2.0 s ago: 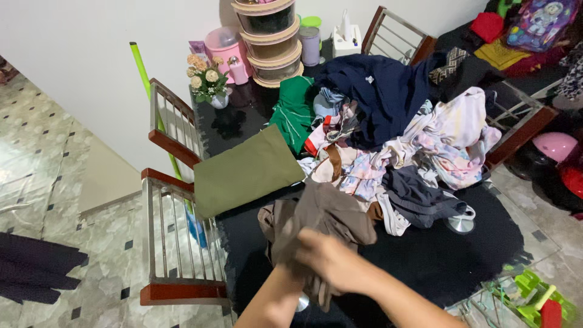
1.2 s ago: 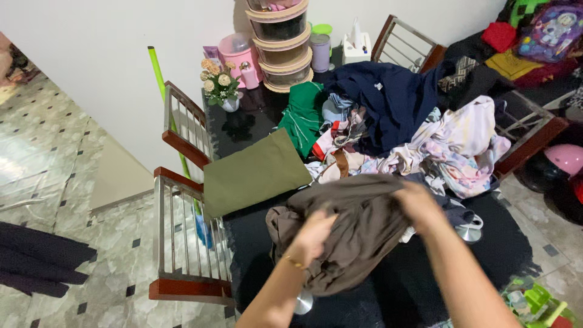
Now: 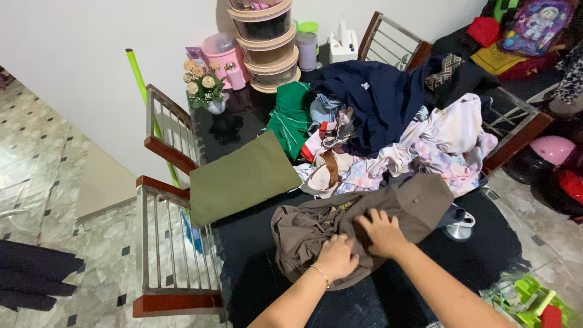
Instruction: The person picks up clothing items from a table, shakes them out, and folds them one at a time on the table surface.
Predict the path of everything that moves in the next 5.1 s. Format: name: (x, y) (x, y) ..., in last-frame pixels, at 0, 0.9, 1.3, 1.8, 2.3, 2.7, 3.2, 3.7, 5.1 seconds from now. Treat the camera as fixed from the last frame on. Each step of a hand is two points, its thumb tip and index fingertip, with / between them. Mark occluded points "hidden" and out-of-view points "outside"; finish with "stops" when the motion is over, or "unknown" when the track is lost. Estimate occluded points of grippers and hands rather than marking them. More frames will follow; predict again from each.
brown T-shirt with yellow print: (357, 228) (361, 153) (377, 115) (372, 104) (373, 80) (367, 108) (356, 109) (356, 102) (320, 116)
left hand: (354, 255)/(350, 242) (292, 80)/(294, 80) (311, 78)/(301, 65) outside outside outside outside outside outside/(256, 5)
right hand: (374, 240)/(361, 221) (411, 81)/(412, 86) outside outside outside outside (508, 26)/(511, 2) (527, 5)/outside (360, 112)/(361, 93)

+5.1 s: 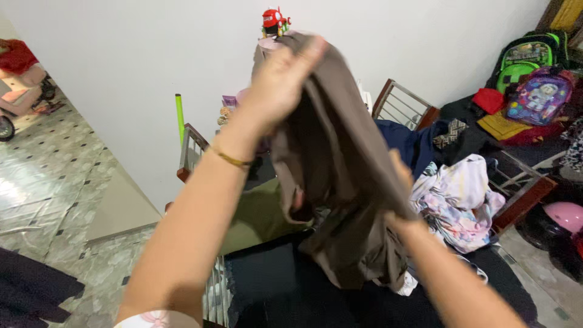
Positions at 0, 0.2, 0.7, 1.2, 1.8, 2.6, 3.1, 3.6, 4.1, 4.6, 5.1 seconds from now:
brown T-shirt with yellow print: (337, 164) (341, 130) (328, 149) (332, 249) (326, 253) (341, 176) (363, 119) (368, 218) (366, 283) (372, 257) (367, 262)
left hand: (318, 43)/(295, 83) (234, 2)/(256, 17) (154, 10)/(179, 6) (215, 183)/(221, 186) (204, 197)/(212, 200) (130, 107)/(146, 108) (165, 15)/(173, 14) (184, 239)/(171, 229) outside/(211, 327) (252, 267)/(246, 260) (238, 309)/(223, 303)
right hand: (373, 163)/(375, 147) (409, 124)/(406, 110) (459, 157)/(458, 144) (443, 225)/(461, 206) (424, 210)/(426, 215) (523, 183)/(526, 175) (484, 234)/(488, 233) (501, 262)/(504, 268) (545, 295)/(536, 308) (501, 276)/(528, 277) outside

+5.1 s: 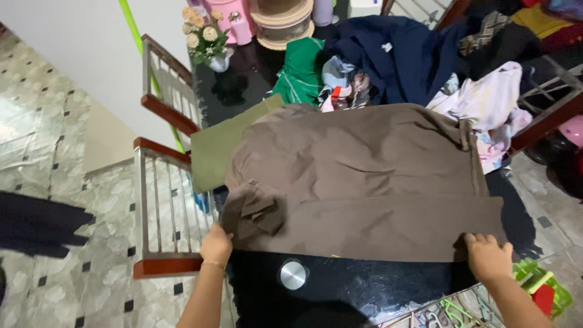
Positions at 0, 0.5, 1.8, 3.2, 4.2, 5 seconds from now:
brown T-shirt with yellow print: (360, 187) (368, 205) (363, 203) (379, 208) (378, 233) (375, 234)
left hand: (232, 236)/(217, 231) (232, 273)/(220, 260) (247, 230)/(245, 228) (256, 144)/(259, 142) (286, 211)/(278, 207) (262, 196)/(264, 199)
right hand: (476, 252)/(470, 240) (468, 267)/(478, 249) (308, 209)/(311, 208) (542, 133)/(529, 135) (299, 211)/(307, 194) (313, 206)/(314, 201)

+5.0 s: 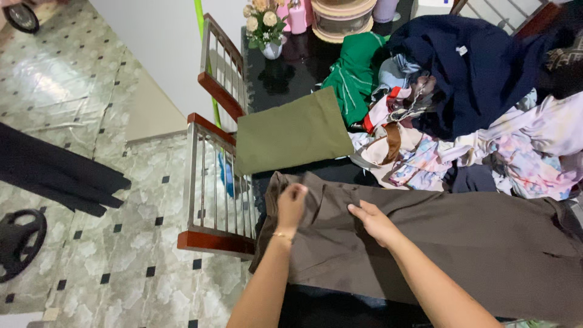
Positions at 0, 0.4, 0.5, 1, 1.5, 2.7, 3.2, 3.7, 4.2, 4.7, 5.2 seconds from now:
brown T-shirt with yellow print: (419, 248) (413, 241) (414, 243) (420, 244) (407, 244) (409, 248) (422, 244) (345, 229) (336, 232) (335, 233) (311, 224)
left hand: (305, 189)/(306, 192) (274, 254)/(276, 253) (275, 255)/(278, 254) (287, 197)/(273, 200) (267, 176)/(266, 178) (392, 246)/(388, 232) (410, 266)/(405, 232) (306, 206)/(322, 205) (297, 219)/(283, 209) (343, 242)/(325, 218) (331, 270)/(328, 256)
right hand: (354, 208)/(355, 202) (355, 265)/(354, 263) (355, 263)/(349, 257) (442, 226)/(444, 218) (547, 208)/(557, 211) (551, 254)/outside (578, 251)/(561, 267) (367, 190)/(390, 186) (347, 225)/(353, 204) (390, 242)/(411, 239) (319, 222)/(339, 184)

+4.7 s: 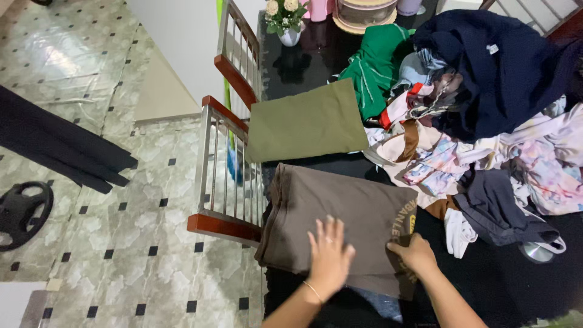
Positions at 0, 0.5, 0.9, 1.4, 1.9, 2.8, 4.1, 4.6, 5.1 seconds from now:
brown T-shirt with yellow print: (339, 228) (318, 217) (305, 214) (332, 239) (332, 235) (303, 121) stops
navy blue garment: (496, 68) (496, 68) (496, 68) (496, 68) (496, 68) (496, 68) (446, 165) (471, 208) (485, 202)
left hand: (347, 238)/(330, 212) (332, 265)/(330, 250) (311, 250)/(323, 255) (282, 257)/(278, 258) (305, 229)/(287, 208) (268, 131)/(247, 121) (353, 170)/(360, 164) (442, 244)/(456, 197) (465, 239)/(474, 211)
right hand: (393, 242)/(414, 240) (324, 216)/(347, 179) (300, 195)/(302, 172) (371, 241)/(390, 227) (360, 221)/(368, 198) (335, 129)/(347, 109) (496, 201)/(493, 183) (447, 239)/(448, 213) (523, 234)/(541, 220)

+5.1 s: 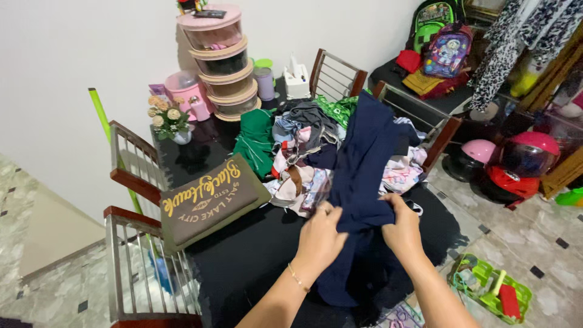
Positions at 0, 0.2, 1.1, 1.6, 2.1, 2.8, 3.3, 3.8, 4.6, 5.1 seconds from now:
navy blue garment: (363, 202) (366, 196) (381, 180) (375, 190) (378, 187) (371, 195) (368, 197) (371, 195) (368, 198) (365, 197)
left hand: (349, 232)/(345, 210) (328, 208)/(337, 185) (378, 195)/(366, 187) (374, 223)/(364, 208) (378, 222)/(373, 207) (353, 201)/(342, 191) (353, 205)/(343, 192) (362, 218)/(350, 197) (349, 190)/(344, 170) (341, 200)/(339, 186)
right hand: (381, 212)/(384, 198) (380, 204)/(382, 191) (388, 168)/(385, 162) (385, 191)/(384, 176) (391, 188)/(394, 172) (376, 206)/(385, 183) (380, 205)/(381, 182) (379, 188)/(375, 180) (393, 213)/(363, 194) (372, 215)/(355, 195)

